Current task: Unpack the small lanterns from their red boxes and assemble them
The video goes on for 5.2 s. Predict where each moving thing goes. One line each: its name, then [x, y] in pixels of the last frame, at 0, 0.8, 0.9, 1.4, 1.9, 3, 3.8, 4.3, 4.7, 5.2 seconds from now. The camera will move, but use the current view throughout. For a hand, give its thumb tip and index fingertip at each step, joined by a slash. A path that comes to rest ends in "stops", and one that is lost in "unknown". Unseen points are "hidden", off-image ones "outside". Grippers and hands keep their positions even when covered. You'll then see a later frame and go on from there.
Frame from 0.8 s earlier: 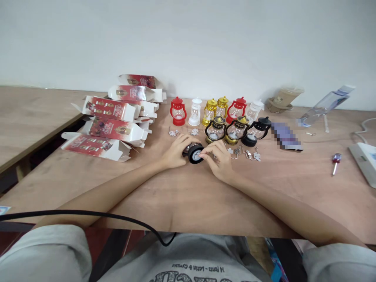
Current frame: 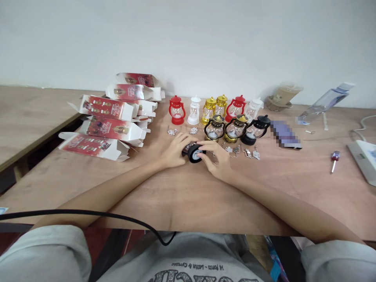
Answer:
black mini lantern: [192, 151] [192, 152] [192, 152] [192, 153] [182, 137] [184, 140] stops
small white battery cover: hidden hidden hidden hidden [198, 152] [198, 152] [198, 152] [198, 152] [196, 163] [196, 162]
left hand: [185, 155]/[198, 145] [185, 155]/[199, 145] [185, 155]/[199, 145] [188, 155]/[197, 144] [190, 141]/[185, 131] [190, 144]/[189, 135] stops
right hand: [201, 154]/[197, 152] [204, 154]/[199, 156] [204, 154]/[199, 157] [197, 155]/[198, 146] [207, 148]/[203, 142] [198, 156]/[197, 157] [204, 153]/[194, 152] [201, 156]/[195, 160] [199, 163]/[196, 163] [199, 161]/[199, 164]

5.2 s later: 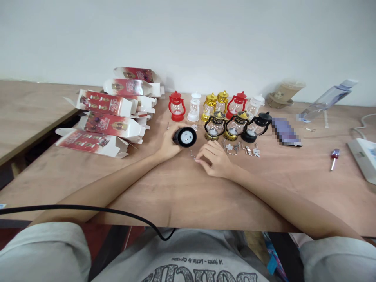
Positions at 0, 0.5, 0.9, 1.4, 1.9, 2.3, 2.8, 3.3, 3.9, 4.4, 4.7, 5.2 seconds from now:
black mini lantern: [185, 138] [191, 147] [191, 147] [191, 148] [191, 148] [192, 148] [192, 150] [191, 149] [188, 142] [190, 144] stops
small white battery cover: [196, 159] [196, 155] [196, 156] [196, 156] [196, 156] [196, 156] [196, 157] [196, 157] [198, 157] [199, 150] [199, 147] [199, 147]
left hand: [190, 141]/[190, 131] [192, 150]/[197, 140] [193, 150]/[197, 141] [194, 151]/[198, 141] [196, 152]/[199, 141] [197, 153]/[198, 141] [197, 155]/[198, 143] [196, 153]/[198, 142] [188, 144]/[193, 135] unknown
right hand: [199, 159]/[199, 161] [200, 157]/[198, 158] [200, 156]/[198, 157] [200, 157]/[200, 158] [199, 157]/[198, 157] [197, 158]/[200, 149] [196, 159]/[200, 149] [197, 159]/[198, 151] [201, 157]/[202, 160] [202, 152]/[200, 153] [203, 150]/[198, 150] [204, 149]/[200, 149]

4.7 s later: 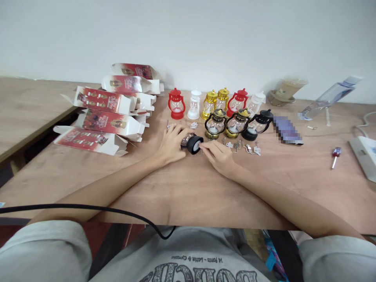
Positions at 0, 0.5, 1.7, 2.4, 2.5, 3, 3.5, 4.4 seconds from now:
left hand: [182, 147]/[193, 134] [181, 147]/[192, 134] [182, 147]/[192, 134] [182, 147]/[192, 134] [182, 147]/[192, 134] [184, 148]/[193, 135] [191, 149]/[195, 137] [194, 153]/[198, 141]
right hand: [203, 149]/[198, 148] [204, 148]/[199, 147] [207, 153]/[199, 155] [205, 154]/[201, 160] [205, 155]/[201, 160] [203, 154]/[201, 157] [199, 154]/[199, 145] [199, 169]/[199, 145]

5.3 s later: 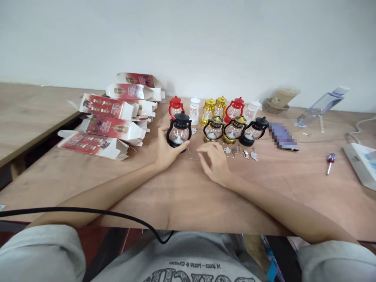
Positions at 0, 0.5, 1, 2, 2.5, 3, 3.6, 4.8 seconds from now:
black mini lantern: [179, 132] [181, 131] [184, 134] [185, 149] [184, 149] [183, 148] [183, 143] [184, 150]
thin wire lantern handle: [193, 154] [187, 156] [186, 157] [210, 145] [208, 145] [207, 145] [213, 143] [207, 148]
left hand: [189, 143]/[174, 130] [186, 140]/[179, 124] [189, 144]/[177, 132] [188, 154]/[188, 143] [184, 152]/[188, 142] [180, 150]/[187, 141] [181, 147]/[185, 137] [179, 153]/[186, 144]
right hand: [201, 155]/[196, 153] [192, 164]/[193, 167] [191, 168]/[189, 167] [212, 139]/[212, 140] [211, 139]/[211, 141] [208, 142]/[207, 144] [214, 139]/[213, 142] [209, 144]/[205, 147]

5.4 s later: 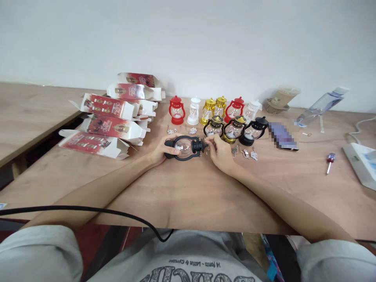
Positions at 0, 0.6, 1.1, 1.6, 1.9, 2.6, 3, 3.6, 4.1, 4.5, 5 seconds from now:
black mini lantern: [184, 148] [184, 148] [182, 147] [184, 148] [184, 147] [188, 146] [189, 143] [196, 146] stops
thin wire lantern handle: [206, 146] [205, 147] [205, 145] [208, 148] [211, 148] [202, 145] [194, 139] hidden hidden hidden hidden
red lantern box: [108, 107] [108, 107] [108, 107] [108, 107] [108, 107] [108, 107] [108, 107] [108, 107] [104, 103] [99, 107] [167, 65]
left hand: [180, 153]/[187, 140] [179, 154]/[186, 140] [175, 150]/[187, 139] [180, 149]/[188, 143] [180, 149]/[187, 139] [190, 158]/[190, 139] [190, 157]/[187, 137] [181, 147]/[182, 127] [142, 112]/[123, 100] [120, 99]/[116, 91] [153, 85]/[156, 84]
right hand: [209, 141]/[207, 144] [208, 144]/[205, 146] [208, 143]/[198, 138] [209, 147]/[204, 145] [207, 140]/[205, 140] [203, 149]/[197, 137] [205, 146]/[201, 131] [195, 153]/[204, 130] [198, 172]/[195, 174] [199, 173]/[194, 177] [194, 107]/[211, 74]

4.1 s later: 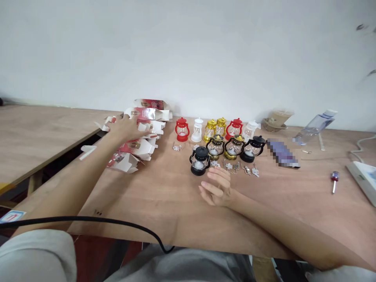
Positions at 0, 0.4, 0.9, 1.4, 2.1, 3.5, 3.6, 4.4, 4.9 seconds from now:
red lantern box: [125, 125] [121, 128] [179, 101] [204, 112] [187, 111] [197, 107] [196, 107] [198, 116] [197, 115]
left hand: [154, 131]/[139, 121] [137, 121]/[134, 114] [167, 113]/[169, 112] [192, 120]/[188, 115] [188, 119]/[178, 98] [190, 126]/[193, 114] [190, 128]/[192, 116] [192, 144]/[191, 136] [196, 141]/[202, 123]
right hand: [203, 187]/[200, 188] [203, 188]/[199, 191] [199, 130]/[212, 106] [216, 124]/[217, 127] [195, 148]/[195, 131] [213, 134]/[211, 137] [213, 135]/[211, 139] [225, 129]/[218, 131] [218, 129]/[215, 128]

